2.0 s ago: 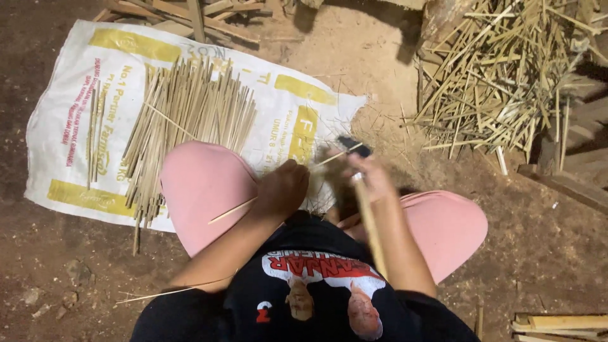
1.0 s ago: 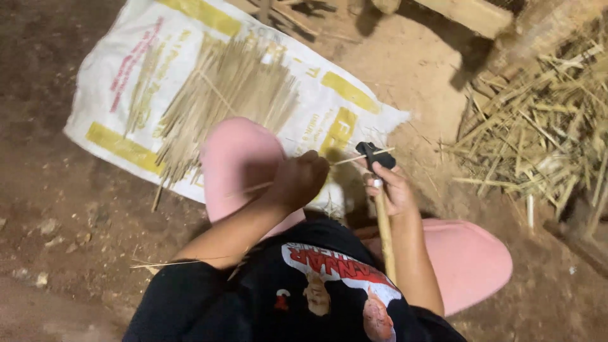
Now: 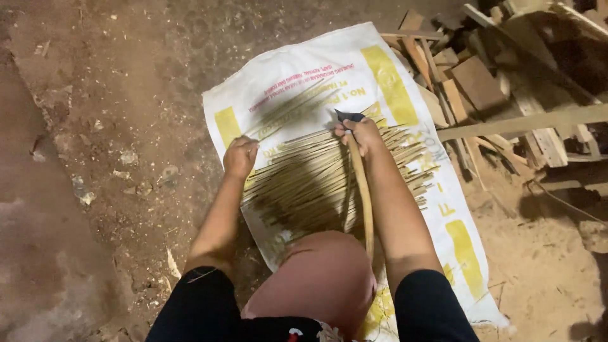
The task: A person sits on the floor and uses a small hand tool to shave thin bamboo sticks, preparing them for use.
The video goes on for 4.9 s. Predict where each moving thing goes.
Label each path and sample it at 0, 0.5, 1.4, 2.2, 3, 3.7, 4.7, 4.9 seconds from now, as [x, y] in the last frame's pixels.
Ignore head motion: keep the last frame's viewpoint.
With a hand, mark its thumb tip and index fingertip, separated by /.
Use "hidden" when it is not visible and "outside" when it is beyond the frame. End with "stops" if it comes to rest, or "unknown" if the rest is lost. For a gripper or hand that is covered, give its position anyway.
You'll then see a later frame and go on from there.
knife with long wooden handle: [362, 182] [398, 227] outside outside outside outside outside outside
thin bamboo stick: [293, 118] [291, 104] hidden hidden hidden hidden hidden hidden
thin bamboo stick: [348, 198] [348, 198] [370, 186] outside outside outside outside outside
left hand: [258, 146]/[258, 144] [298, 135]/[294, 134] [375, 186]/[368, 179] outside outside outside outside outside
right hand: [346, 121]/[345, 120] [386, 162]/[381, 154] [491, 303]/[486, 297] outside outside outside outside outside

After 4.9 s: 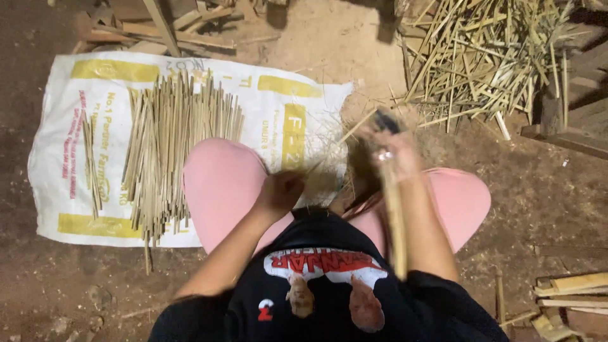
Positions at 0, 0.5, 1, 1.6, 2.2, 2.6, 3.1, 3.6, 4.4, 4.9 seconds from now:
knife with long wooden handle: [392, 198] [414, 186] [423, 181] [366, 216] [374, 209] [365, 218] [386, 208] [401, 195] [380, 191] [401, 180]
left hand: [303, 183]/[306, 178] [304, 181]/[303, 184] [303, 180]/[299, 186] [307, 176]/[309, 183] [308, 171]/[309, 175] [311, 175]/[313, 177] [306, 176]/[306, 184] [304, 176]/[303, 182] [301, 173]/[291, 187] [298, 172]/[288, 188]
right hand: [367, 113]/[378, 118] [407, 111]/[411, 116] [425, 101]/[423, 99] [325, 164]/[328, 160] [345, 146]/[358, 151] [324, 161]/[333, 167] [352, 144]/[358, 159] [387, 127]/[388, 130] [352, 126]/[364, 120] [385, 111]/[395, 123]

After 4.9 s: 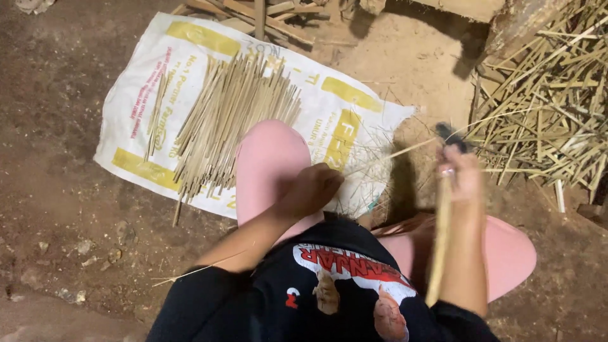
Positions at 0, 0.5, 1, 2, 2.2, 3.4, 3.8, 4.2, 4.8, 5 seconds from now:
knife with long wooden handle: [444, 217] [449, 219] [451, 223] [421, 232] [460, 226] [401, 247] [431, 229] [404, 231] [407, 232] [401, 229]
thin bamboo stick: [359, 169] [367, 172] [365, 177] [357, 175] [352, 173] [362, 173] [354, 173] [327, 181] [329, 187] [328, 187]
left hand: [346, 176]/[332, 189] [345, 184]/[346, 186] [345, 185]/[337, 194] [353, 180]/[346, 180] [345, 181]/[341, 183] [349, 171]/[343, 183] [342, 170]/[335, 178] [350, 178]/[344, 179] [353, 180]/[343, 188] [353, 180]/[343, 190]
right hand: [448, 145]/[455, 160] [459, 145]/[469, 162] [459, 140]/[461, 146] [410, 165]/[413, 167] [462, 154]/[465, 160] [374, 168]/[381, 180] [429, 160]/[430, 161] [393, 160]/[395, 162] [395, 163]/[404, 166] [386, 165]/[393, 169]

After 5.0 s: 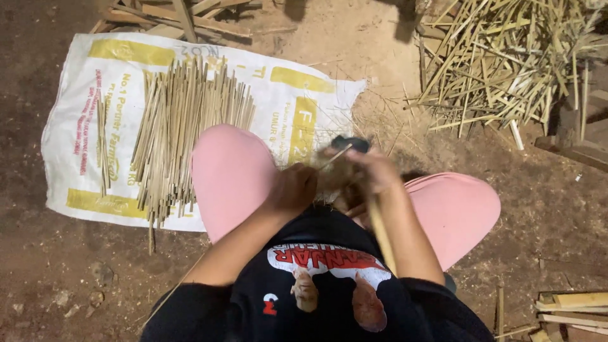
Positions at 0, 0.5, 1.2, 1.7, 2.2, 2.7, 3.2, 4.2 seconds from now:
knife with long wooden handle: [373, 211] [378, 207] [399, 207] [375, 217] [385, 218] [396, 205] [376, 203] [400, 195]
thin bamboo stick: [296, 184] [158, 173] [335, 153] [328, 161] [335, 168] [334, 164] [308, 167] [317, 168]
left hand: [319, 172]/[312, 184] [183, 158]/[197, 159] [266, 168]/[271, 164] [311, 182]/[314, 182] [319, 182]/[324, 183] [315, 183]/[316, 184] [303, 182]/[305, 182] [315, 181]/[315, 179]
right hand: [346, 151]/[354, 153] [364, 159]/[358, 152] [391, 150]/[391, 146] [345, 158]/[350, 159] [360, 151]/[375, 157] [372, 139]/[377, 143] [361, 147]/[365, 143] [385, 123]/[383, 129]

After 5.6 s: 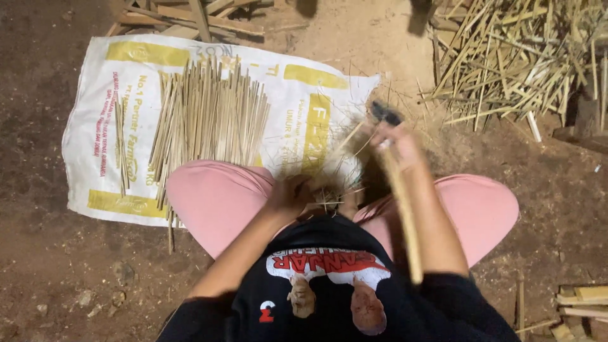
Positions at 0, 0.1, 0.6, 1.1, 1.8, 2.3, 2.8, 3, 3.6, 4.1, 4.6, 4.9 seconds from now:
knife with long wooden handle: [402, 194] [363, 222] [358, 223] [407, 197] [345, 220] [353, 217] [361, 213] [390, 188] [364, 220] [350, 222] [353, 219] [386, 199]
thin bamboo stick: [317, 171] [308, 179] [313, 176] [315, 174] [305, 182] [301, 177] [306, 173] [313, 171] [308, 177] stops
left hand: [311, 184]/[313, 182] [310, 184]/[314, 181] [308, 186]/[316, 183] [301, 190]/[306, 189] [301, 186]/[305, 187] [301, 180]/[299, 188] [305, 180]/[306, 183] [305, 184]/[307, 181] [307, 184]/[308, 184] [311, 186]/[315, 187] [308, 186]/[312, 184] [304, 189]/[313, 181]
right hand: [377, 112]/[372, 125] [326, 173]/[328, 174] [322, 169]/[320, 169] [401, 126]/[396, 121] [306, 177]/[310, 180] [310, 171]/[315, 175] [318, 161]/[319, 161] [373, 117]/[375, 116] [306, 163]/[320, 173] [315, 178]/[317, 181] [311, 170]/[318, 179] [355, 133]/[368, 131]

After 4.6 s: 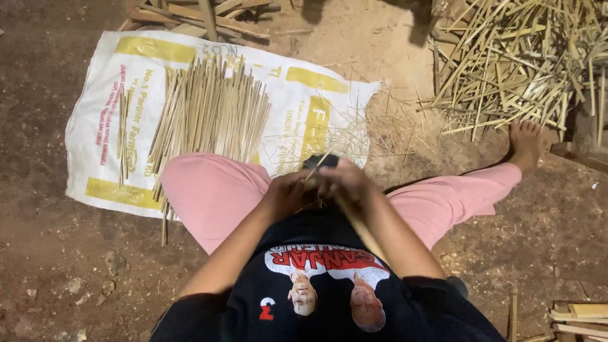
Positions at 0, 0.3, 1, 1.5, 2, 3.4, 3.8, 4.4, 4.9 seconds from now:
knife with long wooden handle: [353, 217] [388, 198] [372, 210] [355, 214] [374, 209] [391, 196] [377, 211] [378, 210] [387, 204]
thin bamboo stick: [309, 177] [311, 175] [306, 179] [305, 174] [304, 174] [320, 154] [332, 144] [362, 129] [352, 130]
left hand: [311, 182]/[314, 180] [307, 184]/[316, 177] [296, 187]/[307, 185] [315, 188]/[306, 178] [308, 182]/[302, 181] [307, 156]/[306, 156] [321, 155]/[324, 146] [306, 177]/[309, 173] [303, 167]/[308, 168]
right hand: [314, 166]/[321, 175] [361, 130]/[374, 128] [331, 154]/[343, 168] [308, 165]/[312, 166] [342, 149]/[346, 152] [382, 134]/[380, 135] [357, 145]/[357, 140] [345, 143]/[346, 142] [376, 130]/[369, 130]

